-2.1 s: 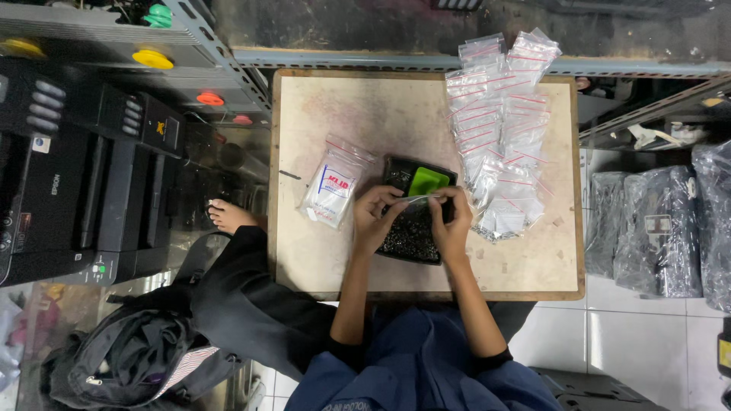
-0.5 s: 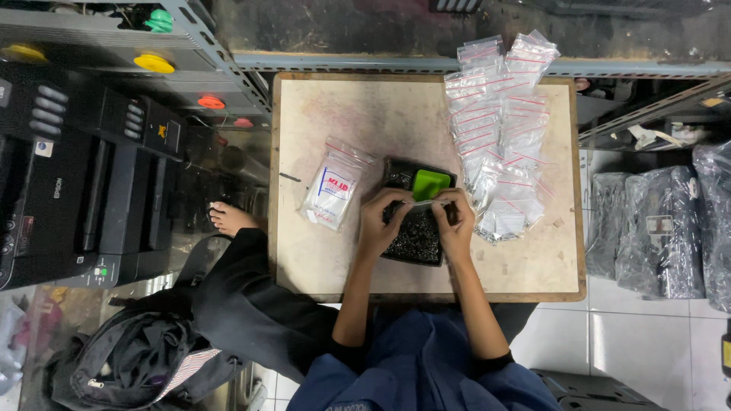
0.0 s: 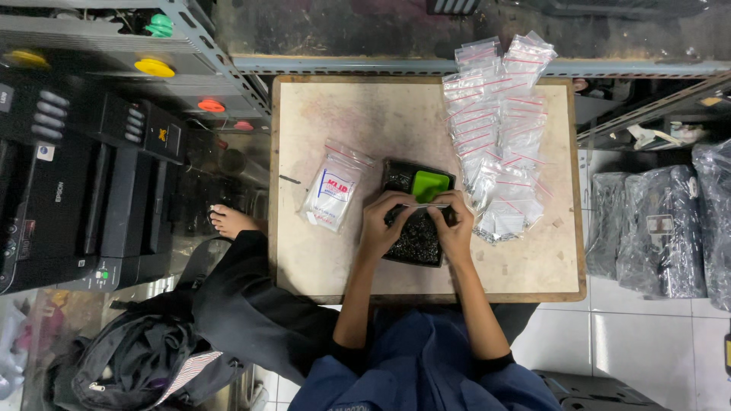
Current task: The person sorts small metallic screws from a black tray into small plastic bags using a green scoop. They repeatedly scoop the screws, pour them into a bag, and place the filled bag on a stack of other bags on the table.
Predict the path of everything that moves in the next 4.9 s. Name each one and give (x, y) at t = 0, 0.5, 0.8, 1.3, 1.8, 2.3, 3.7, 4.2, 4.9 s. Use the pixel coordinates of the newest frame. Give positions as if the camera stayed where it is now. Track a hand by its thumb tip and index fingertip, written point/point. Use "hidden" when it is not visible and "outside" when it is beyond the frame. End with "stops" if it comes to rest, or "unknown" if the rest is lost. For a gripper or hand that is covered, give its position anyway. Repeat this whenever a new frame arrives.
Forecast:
small clear zip bag of screws: (423, 205) (426, 208) (427, 209) (434, 225) (442, 247) (520, 226) (526, 240) (546, 207) (557, 206)
pile of filled zip bags: (498, 137) (498, 137) (498, 137) (498, 137) (498, 137) (498, 137) (498, 137) (505, 122) (499, 121)
left hand: (412, 203)/(417, 202) (418, 204)/(421, 203) (420, 205)/(425, 205) (426, 219)/(428, 221) (431, 232)/(422, 234) (399, 193)/(406, 197) (504, 243)/(505, 230) (530, 207)/(494, 186) (510, 199)/(470, 180)
right hand: (427, 205)/(431, 204) (425, 204)/(428, 204) (424, 204)/(429, 203) (430, 219)/(438, 222) (443, 254)/(459, 257) (519, 240)/(526, 246) (499, 246)/(546, 214) (518, 211)/(566, 201) (532, 206)/(575, 187)

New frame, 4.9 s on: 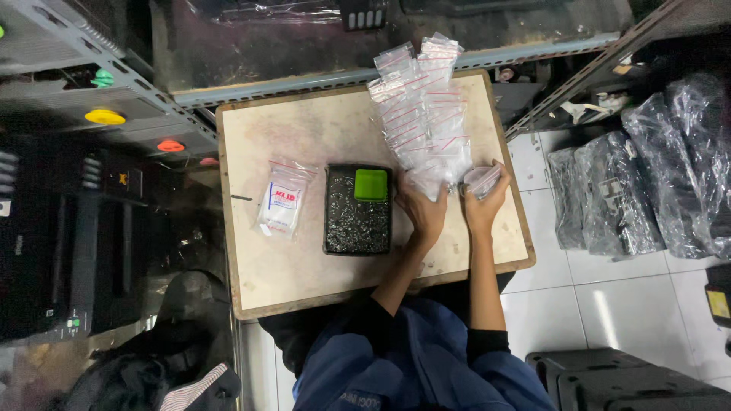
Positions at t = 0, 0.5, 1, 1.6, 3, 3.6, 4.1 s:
small clear zip bag of screws: (482, 180) (468, 176) (485, 171) hidden (456, 140) stops
pile of filled zip bags: (423, 114) (424, 112) (424, 107) (423, 92) (414, 96) stops
green square scoop: (371, 185) (371, 185) (371, 185) (371, 185) (371, 185) (358, 186) (337, 192)
left hand: (445, 183)/(405, 170) (436, 188)/(397, 171) (427, 175)/(389, 156) (437, 141)/(391, 121) (363, 203)/(341, 172) (359, 203)/(349, 196) (331, 200)/(330, 206)
right hand: (464, 185)/(497, 161) (445, 183)/(489, 153) (471, 167)/(503, 156) (437, 141)/(474, 112) (352, 250)/(360, 234) (344, 227)/(356, 237) (348, 219)/(352, 235)

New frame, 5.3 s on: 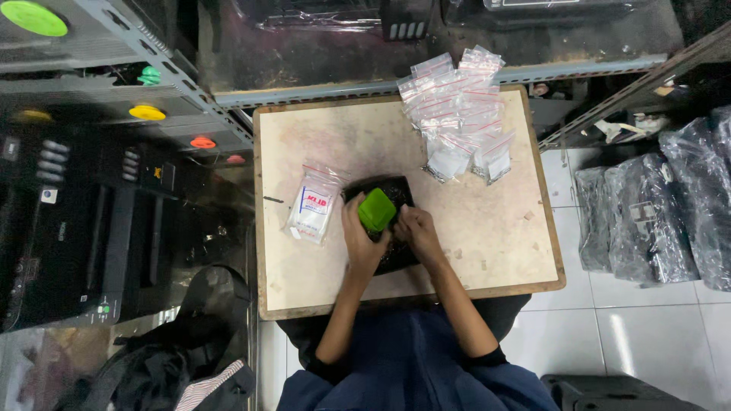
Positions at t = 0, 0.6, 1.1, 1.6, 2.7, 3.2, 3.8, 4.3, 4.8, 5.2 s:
green square scoop: (376, 210) (389, 221) (374, 200) stops
left hand: (383, 223)/(362, 194) (388, 241)/(382, 198) (387, 214)/(350, 191) stops
right hand: (402, 203)/(408, 230) (410, 213)/(412, 236) (400, 213)/(404, 231) (394, 212)/(395, 232) (394, 224)/(388, 230) (414, 217)/(421, 226) (402, 230)/(393, 223) (402, 228)/(395, 223) (395, 242)/(395, 222) (401, 220)/(393, 226)

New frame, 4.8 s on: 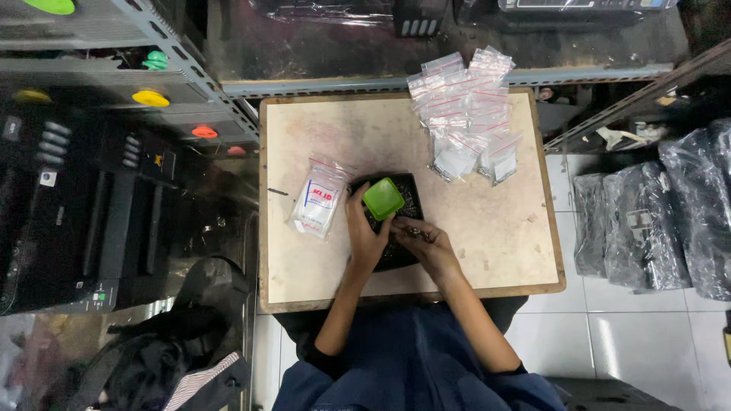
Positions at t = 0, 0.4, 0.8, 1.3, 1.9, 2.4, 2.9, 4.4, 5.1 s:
green square scoop: (383, 199) (379, 196) (385, 201) (388, 205) (388, 211) stops
left hand: (393, 213)/(366, 186) (390, 210)/(361, 184) (392, 214)/(375, 185) (390, 225)/(381, 188) stops
right hand: (400, 239)/(400, 220) (406, 217)/(398, 224) (401, 214)/(404, 238) (402, 214)/(404, 235) (399, 204)/(410, 225) (401, 206)/(412, 225) (401, 204)/(412, 227) (395, 210)/(397, 220) (400, 201)/(395, 214)

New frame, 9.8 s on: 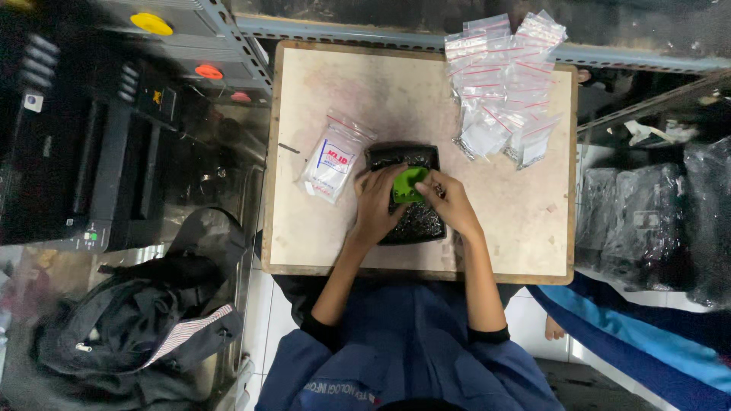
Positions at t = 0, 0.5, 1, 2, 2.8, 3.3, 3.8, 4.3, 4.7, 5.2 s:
right hand: (417, 187)/(424, 191) (414, 186)/(411, 184) (422, 188)/(413, 182) (427, 187)/(415, 187) (431, 195)/(414, 187) (421, 188)/(412, 185) (411, 189)/(413, 194) (433, 190)/(415, 181) (417, 189)/(412, 190) (418, 188)/(417, 182)

